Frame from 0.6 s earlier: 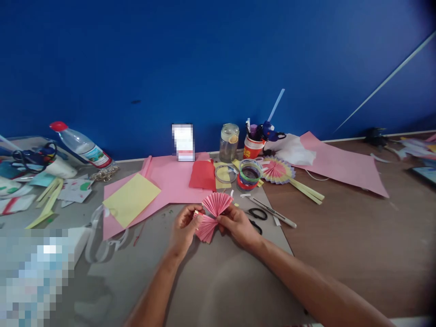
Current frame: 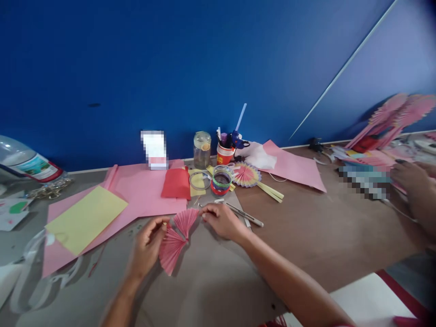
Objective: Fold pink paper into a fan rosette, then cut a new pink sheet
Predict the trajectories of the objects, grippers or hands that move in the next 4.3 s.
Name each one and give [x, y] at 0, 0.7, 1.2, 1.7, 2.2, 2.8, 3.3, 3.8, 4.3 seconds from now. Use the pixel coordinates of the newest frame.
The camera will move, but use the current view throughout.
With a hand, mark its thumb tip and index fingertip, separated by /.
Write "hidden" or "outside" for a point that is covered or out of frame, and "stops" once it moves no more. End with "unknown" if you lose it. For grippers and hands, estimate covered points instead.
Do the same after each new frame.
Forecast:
thin white tape roll: [221, 175] [221, 175] [222, 176] [229, 159] [193, 209] [166, 220] [176, 227] [180, 228] [181, 226]
left hand: [166, 226]/[169, 220] [165, 226]/[168, 231] [164, 226]/[168, 229] [164, 226]/[168, 231] [158, 229]/[162, 222] [151, 226]/[155, 222] [152, 224]/[159, 215] [157, 229]/[160, 228] [159, 229]/[161, 229]
right hand: [204, 216]/[199, 217] [239, 188]/[235, 189] [230, 184]/[229, 185] [238, 166]/[235, 166] [212, 200]/[208, 203] [192, 212]/[197, 221] [179, 214]/[176, 217] [180, 213]/[177, 218] [183, 210]/[178, 214]

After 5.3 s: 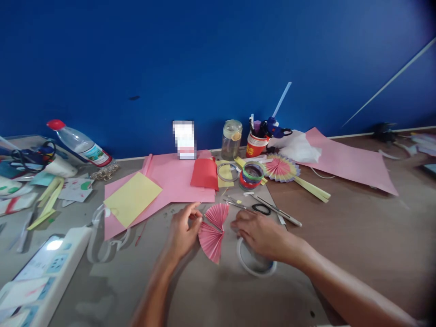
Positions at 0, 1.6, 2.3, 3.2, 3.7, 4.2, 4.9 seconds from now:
multicolored striped round container: [252, 175] [252, 175] [252, 175] [252, 175] [252, 175] [248, 179] [244, 182]
short white tape strip: hidden [215, 210] [225, 213] [233, 198] [265, 161] [256, 160] [251, 160]
left hand: [202, 219]/[202, 205] [202, 217]/[199, 201] [205, 218]/[207, 213] [206, 219]/[211, 215] stops
right hand: [240, 230]/[235, 235] [221, 209]/[222, 215] [227, 204]/[234, 216] [235, 195]/[240, 201] [268, 164]/[267, 169] [262, 171]/[263, 173] [246, 164]/[259, 145]

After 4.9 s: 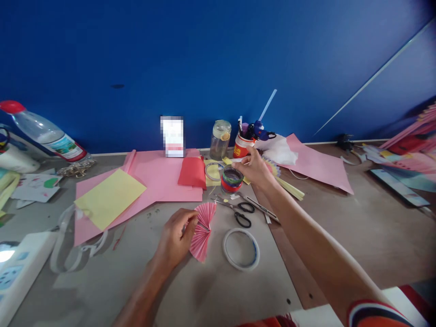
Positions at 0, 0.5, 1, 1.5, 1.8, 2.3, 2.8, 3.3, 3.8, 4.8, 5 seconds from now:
thin white tape roll: [241, 249] [241, 249] [221, 235] [211, 223] [209, 230] [202, 209] [204, 207] [202, 210] [208, 220] [215, 200] [213, 201]
left hand: [196, 220]/[200, 217] [195, 221]/[198, 223] [209, 237]/[213, 226] [191, 229]/[201, 229] [201, 232]/[208, 234] [191, 224]/[193, 202] [196, 225]/[199, 223] [192, 219]/[189, 198] [197, 222]/[204, 214] [200, 227]/[200, 204] [195, 223]/[198, 215]
right hand: [234, 164]/[246, 147] [245, 233]/[238, 225] [228, 233]/[227, 235] [230, 225]/[225, 229] [224, 228]/[217, 240] [205, 230]/[202, 229] [204, 224]/[201, 228] [205, 231]/[198, 228] [218, 217]/[211, 205] [211, 217]/[210, 217] [210, 218]/[209, 218]

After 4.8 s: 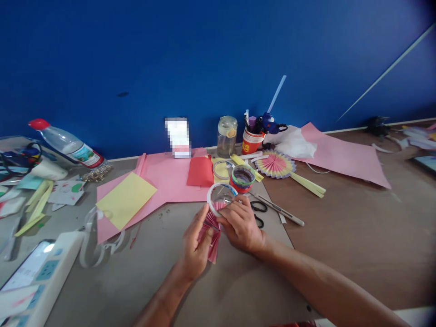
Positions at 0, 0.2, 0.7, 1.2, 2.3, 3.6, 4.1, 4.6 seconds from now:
short white tape strip: hidden hidden [210, 219] [209, 219] [209, 223] [184, 193] [187, 194] [191, 205]
left hand: [208, 228]/[208, 204] [203, 223]/[206, 216] [200, 226]/[204, 226] [195, 223]/[199, 223] [200, 229]/[205, 230] [178, 210]/[180, 206] [185, 207]/[184, 204] [194, 209]/[192, 205]
right hand: [220, 217]/[218, 217] [218, 218]/[217, 218] [224, 218]/[219, 215] [225, 217]/[217, 213] [226, 213]/[219, 211] [232, 212]/[223, 212] [229, 209]/[221, 207] [248, 189]/[249, 174]

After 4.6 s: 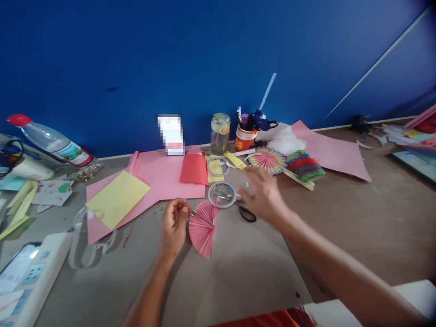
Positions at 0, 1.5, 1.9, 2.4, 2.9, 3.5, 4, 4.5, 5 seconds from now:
pink pleated paper fan: [202, 227] [202, 227] [202, 227] [204, 229] [203, 225] [205, 212] [206, 198] [210, 189] [206, 190]
multicolored striped round container: [304, 166] [235, 162] stops
short white tape strip: [185, 202] [190, 195] [188, 195] [193, 194] [189, 194] [185, 193] [189, 192] [198, 202] [196, 206]
left hand: [187, 206]/[185, 202] [187, 208]/[187, 205] [186, 209]/[187, 204] [193, 217]/[194, 203] [185, 221]/[185, 211] [182, 221]/[179, 208] [192, 214]/[186, 203] [197, 216]/[193, 209] [187, 211]/[183, 216]
right hand: [240, 185]/[241, 170] [229, 169]/[241, 146] [230, 202]/[223, 190] [216, 222]/[209, 211] [216, 216]/[216, 208] [211, 213]/[214, 213] [206, 205]/[208, 207] [208, 194]/[206, 201] [207, 197]/[210, 202]

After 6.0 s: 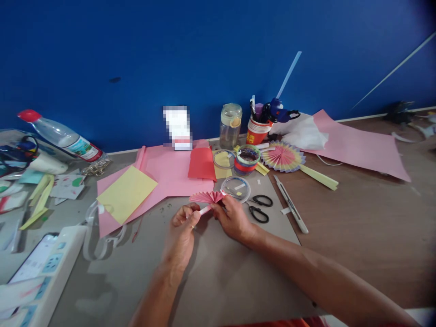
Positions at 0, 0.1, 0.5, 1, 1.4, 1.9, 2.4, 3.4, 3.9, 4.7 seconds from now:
pink pleated paper fan: [208, 200] [208, 199] [207, 202] [215, 197] [217, 198] [219, 197] [219, 196] [220, 194] [220, 196] [216, 201]
left hand: [198, 211]/[191, 222] [197, 211]/[190, 221] [204, 213]/[193, 224] [202, 211]/[194, 222] [204, 211]/[196, 222] [206, 212]/[196, 222] [205, 209]/[197, 222] [208, 211]/[199, 223] [210, 211]/[200, 223] [207, 211]/[197, 221]

